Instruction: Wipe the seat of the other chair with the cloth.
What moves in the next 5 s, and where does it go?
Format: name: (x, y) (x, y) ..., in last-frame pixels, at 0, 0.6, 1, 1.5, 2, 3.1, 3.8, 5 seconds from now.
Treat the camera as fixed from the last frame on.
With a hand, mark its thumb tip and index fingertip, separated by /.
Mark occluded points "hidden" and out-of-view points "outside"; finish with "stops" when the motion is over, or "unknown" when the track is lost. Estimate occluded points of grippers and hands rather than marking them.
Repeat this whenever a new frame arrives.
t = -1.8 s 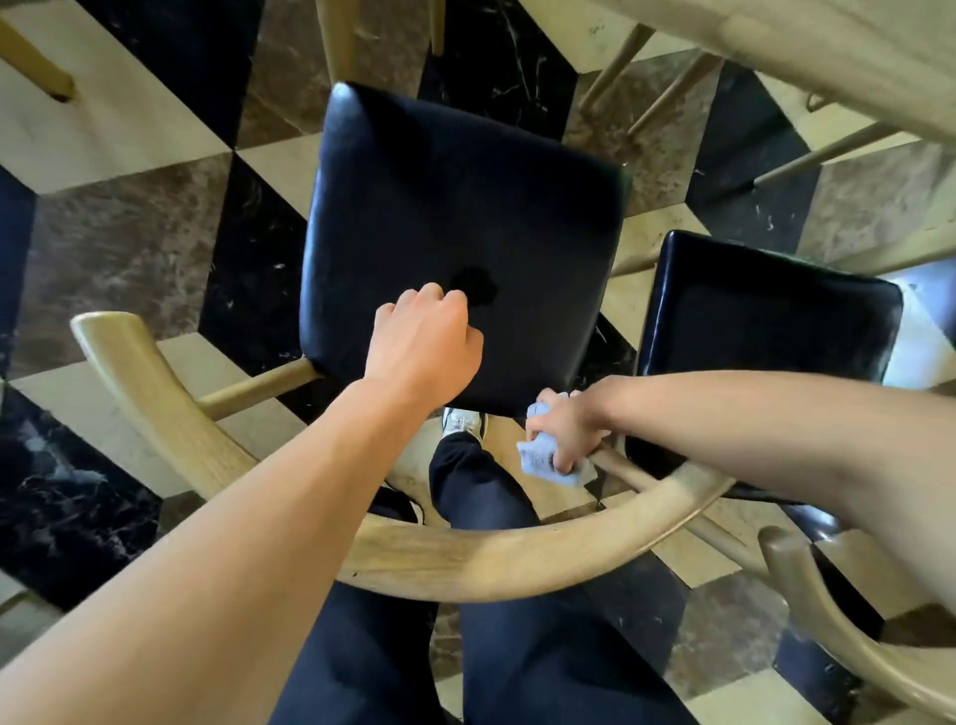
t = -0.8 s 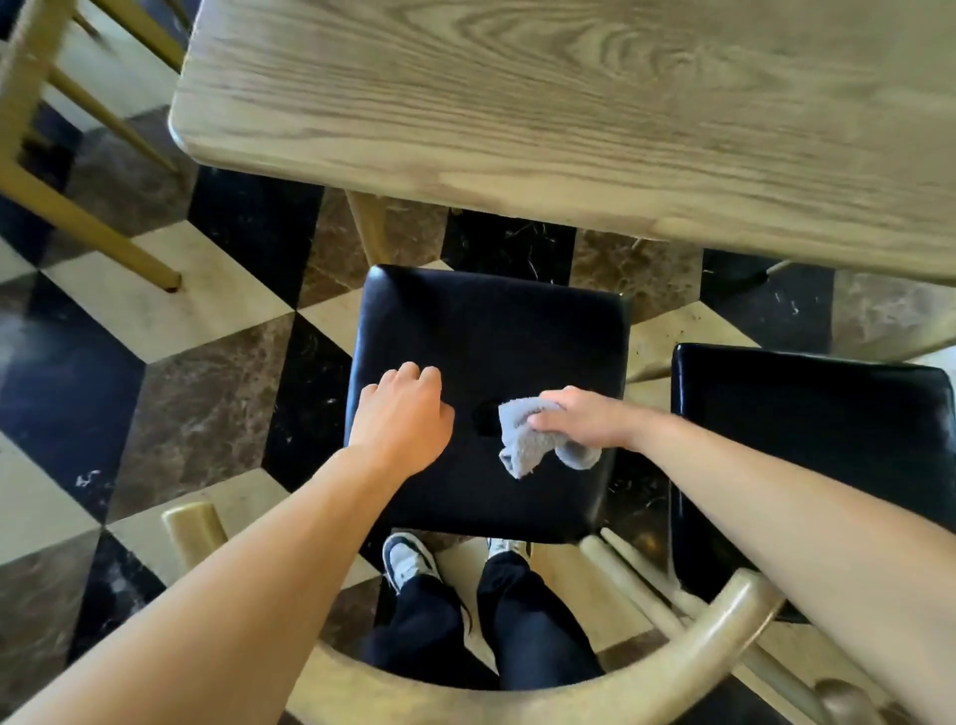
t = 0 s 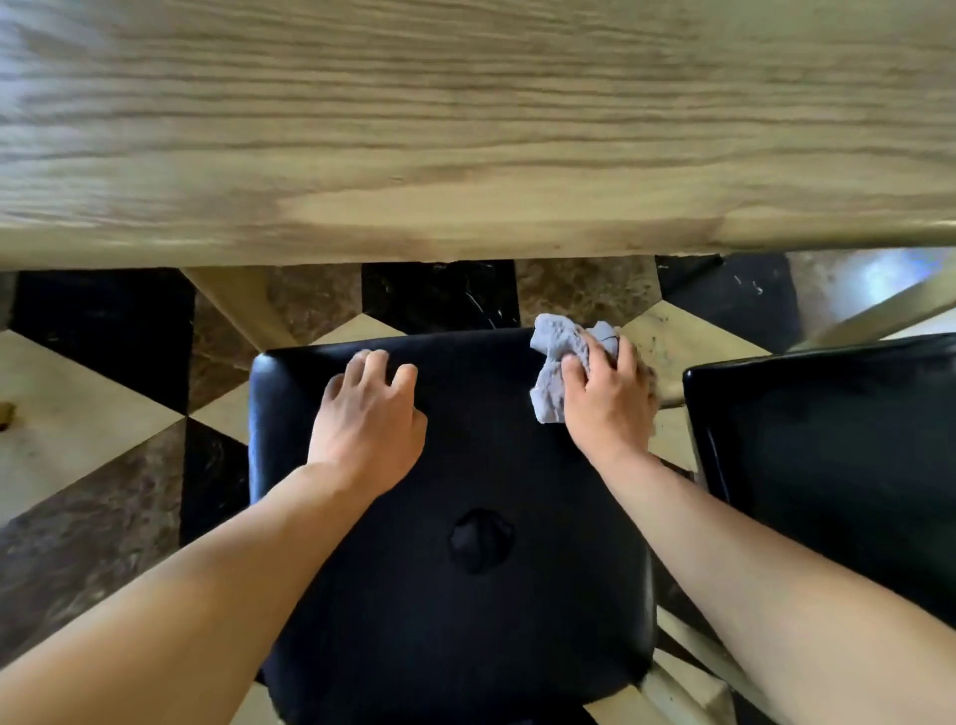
gray cloth: (572, 363) (434, 352) (297, 385) (546, 358) (599, 398) (283, 390) (285, 425) (356, 571)
left hand: (410, 403)/(405, 372) (299, 442)/(297, 384) (202, 444)/(189, 439) (347, 409)/(340, 398) (404, 425)/(399, 417) (131, 512)/(131, 505) (128, 556)/(131, 543) (278, 500)/(277, 494)
right hand: (571, 358)/(583, 341) (383, 323)/(399, 332) (238, 389)/(247, 376) (508, 341)/(523, 322) (602, 386)/(626, 374) (211, 413)/(249, 395) (232, 463)/(261, 429) (313, 639)/(280, 604)

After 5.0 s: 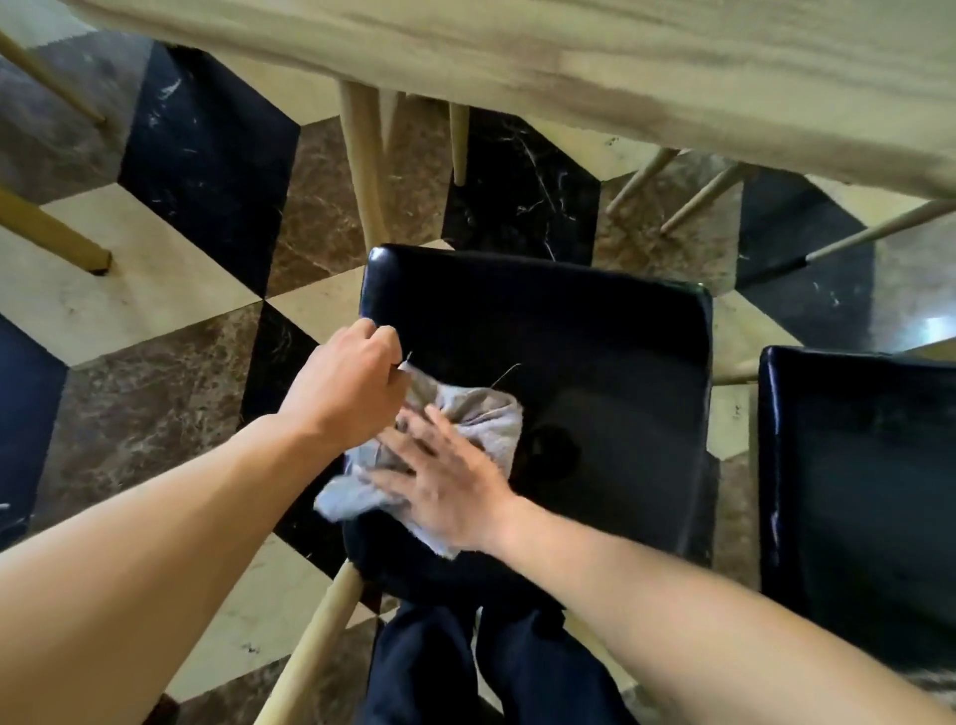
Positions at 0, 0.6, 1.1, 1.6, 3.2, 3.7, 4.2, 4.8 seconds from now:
gray cloth: (433, 453) (629, 380) (548, 481) (676, 331) (610, 552) (531, 540) (443, 527) (416, 341)
left hand: (394, 366)/(391, 362) (479, 352)/(477, 347) (521, 359)/(520, 346) (571, 355)/(587, 320) (517, 399)/(530, 375) (467, 398)/(481, 366) (388, 392)/(402, 361) (316, 367)/(318, 338)
right hand: (391, 498)/(364, 464) (593, 389)/(586, 342) (525, 527)/(490, 482) (670, 330)/(685, 287) (633, 535)/(680, 564) unknown

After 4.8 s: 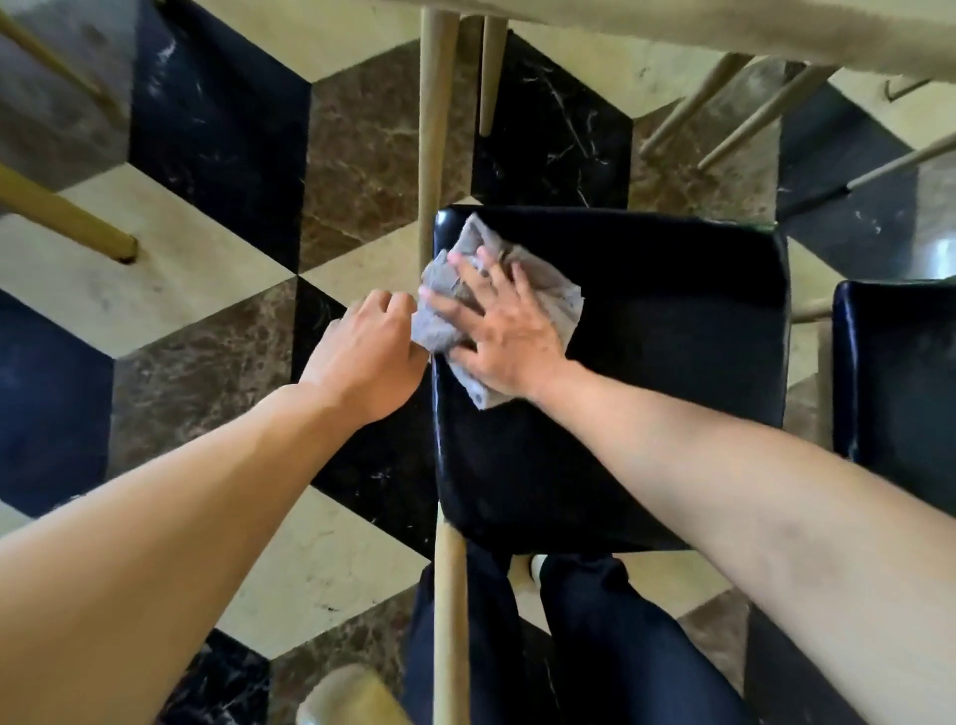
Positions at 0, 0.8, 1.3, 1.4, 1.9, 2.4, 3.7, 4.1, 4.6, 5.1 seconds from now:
gray cloth: (493, 306) (724, 379) (569, 247) (567, 243) (458, 397) (632, 284) (605, 467) (511, 468) outside hidden
left hand: (412, 342)/(405, 312) (596, 303)/(591, 274) (465, 300)/(459, 271) (442, 287)/(429, 259) (390, 309)/(385, 293) (464, 324)/(459, 296) (483, 342)/(475, 310) (472, 313)/(467, 275) (870, 244)/(771, 191) unknown
right hand: (451, 348)/(430, 288) (674, 374)/(692, 332) (519, 260)/(516, 215) (524, 227)/(529, 203) (435, 469)/(439, 453) (592, 305)/(590, 259) (546, 477)/(556, 426) (506, 462)/(478, 430) (925, 333)/(949, 238) unknown

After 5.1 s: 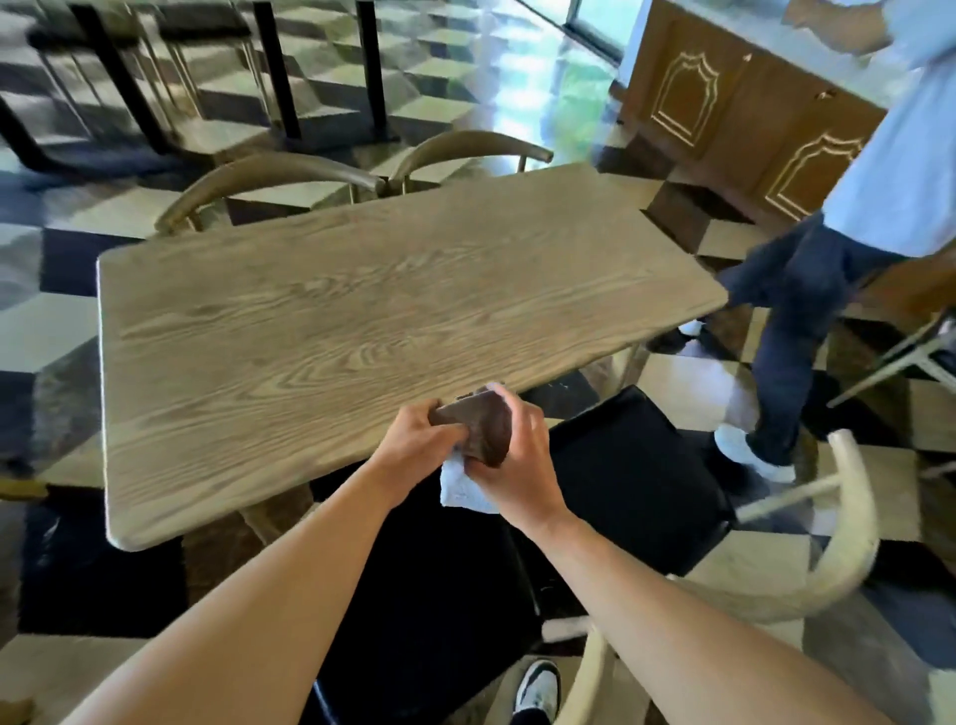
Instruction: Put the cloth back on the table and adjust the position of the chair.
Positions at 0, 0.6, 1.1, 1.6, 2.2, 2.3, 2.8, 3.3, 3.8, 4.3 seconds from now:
gray cloth: (472, 445) (520, 380) (506, 346) (505, 330) (471, 306) (483, 326) (507, 337) (496, 342) stops
left hand: (462, 438)/(459, 433) (492, 346)/(486, 334) (486, 349)/(489, 325) (478, 307)/(477, 298) (441, 282)/(423, 293) (452, 301)/(430, 308) (494, 333)/(473, 310) (510, 354)/(476, 327) (496, 401)/(442, 371) (411, 620)/(361, 596)
right hand: (456, 451)/(493, 383) (524, 339)/(507, 368) (518, 308)/(515, 307) (512, 293)/(509, 295) (479, 274)/(473, 274) (494, 295)/(493, 295) (517, 316)/(521, 298) (506, 341)/(495, 318) (501, 391)/(495, 353) (507, 557)/(503, 507)

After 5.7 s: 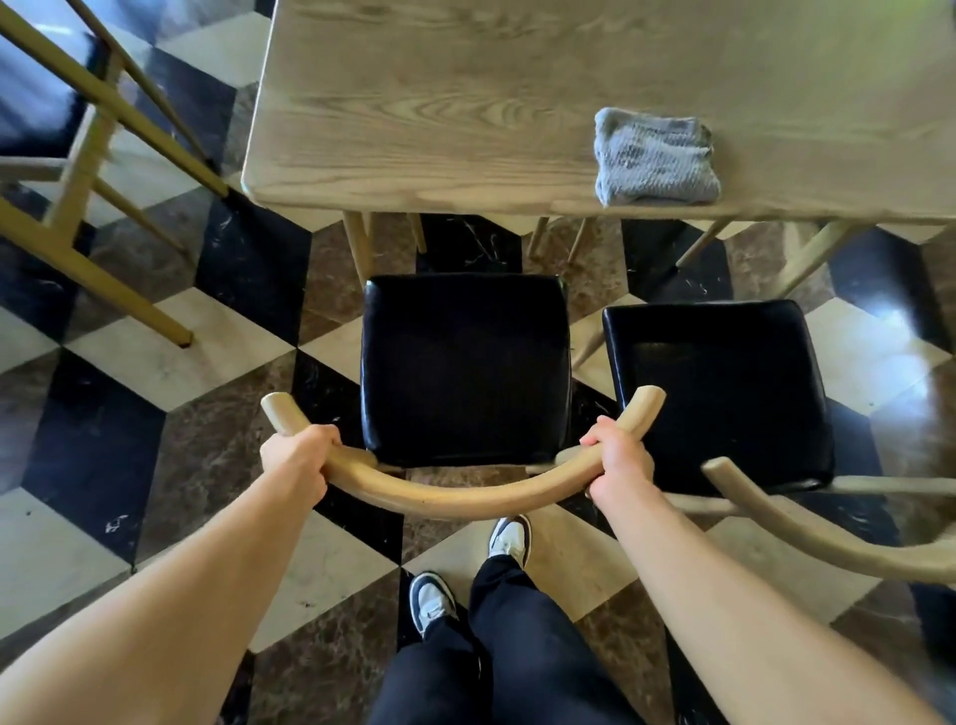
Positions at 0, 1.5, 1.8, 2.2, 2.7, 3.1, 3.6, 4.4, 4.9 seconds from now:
wooden chair with black seat: (466, 368) (473, 278) (468, 268) (480, 270) stops
wooden chair with black seat: (717, 395) (717, 395) (717, 395) (717, 395) (713, 385) (711, 386) (716, 390) (712, 378) (703, 312)
left hand: (339, 439)/(304, 437) (365, 269)/(340, 277) (359, 249)/(346, 290) (572, 323)/(542, 361) (808, 470)/(742, 442) (897, 429)/(832, 407) (805, 469)/(751, 452) (773, 471)/(753, 465) (745, 332)/(705, 335)
right hand: (580, 435)/(599, 421) (578, 252)/(589, 267) (602, 263)/(600, 285) (786, 353)/(768, 362) outside outside outside outside (955, 335)/outside

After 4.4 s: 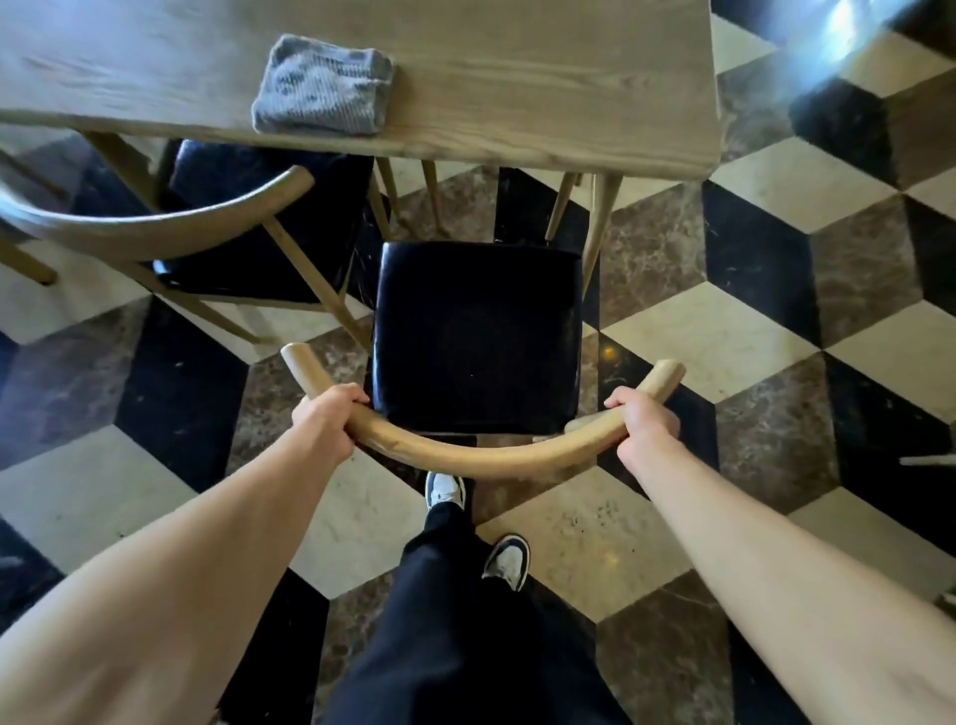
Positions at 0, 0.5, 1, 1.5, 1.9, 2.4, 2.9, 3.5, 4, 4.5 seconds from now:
wooden chair with black seat: (478, 338) (486, 271) (487, 247) (489, 250) (491, 255) (491, 235) stops
left hand: (369, 403)/(348, 395) (379, 267)/(358, 271) (383, 209)/(358, 228) (384, 207)/(363, 231) (379, 192)/(363, 228) (302, 240)/(311, 280) (159, 200)/(187, 253) (171, 213)/(175, 230) stops
right hand: (600, 399)/(623, 409) (594, 284)/(616, 297) (595, 237)/(608, 242) (597, 233)/(610, 241) (603, 215)/(622, 240) (479, 258)/(495, 283) (349, 203)/(359, 236) (348, 205)/(352, 225) (348, 207)/(338, 225) (348, 204)/(345, 227)

